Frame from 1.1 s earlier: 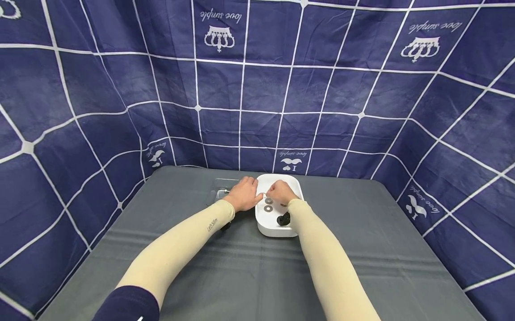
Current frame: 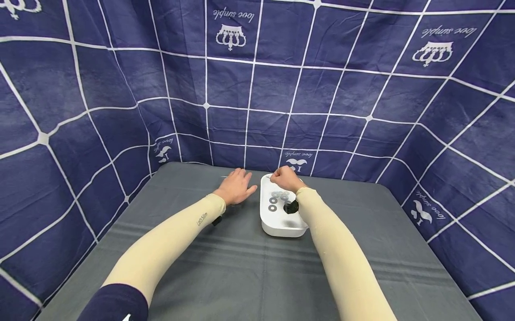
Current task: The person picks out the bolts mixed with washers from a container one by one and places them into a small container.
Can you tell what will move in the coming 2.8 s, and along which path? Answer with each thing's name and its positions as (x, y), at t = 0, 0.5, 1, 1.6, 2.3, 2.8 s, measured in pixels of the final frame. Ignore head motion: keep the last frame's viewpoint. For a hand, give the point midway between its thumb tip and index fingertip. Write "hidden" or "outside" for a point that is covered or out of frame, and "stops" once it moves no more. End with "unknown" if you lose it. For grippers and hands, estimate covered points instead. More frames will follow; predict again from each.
small silver bolt: (268, 177) (262, 175) (253, 174) (244, 172) (232, 177) (227, 183)
left hand: (250, 181) (240, 181) (228, 182) (220, 183) (218, 184) unknown
right hand: (273, 182) (264, 181) (254, 179) (245, 178) (235, 181) (230, 184)

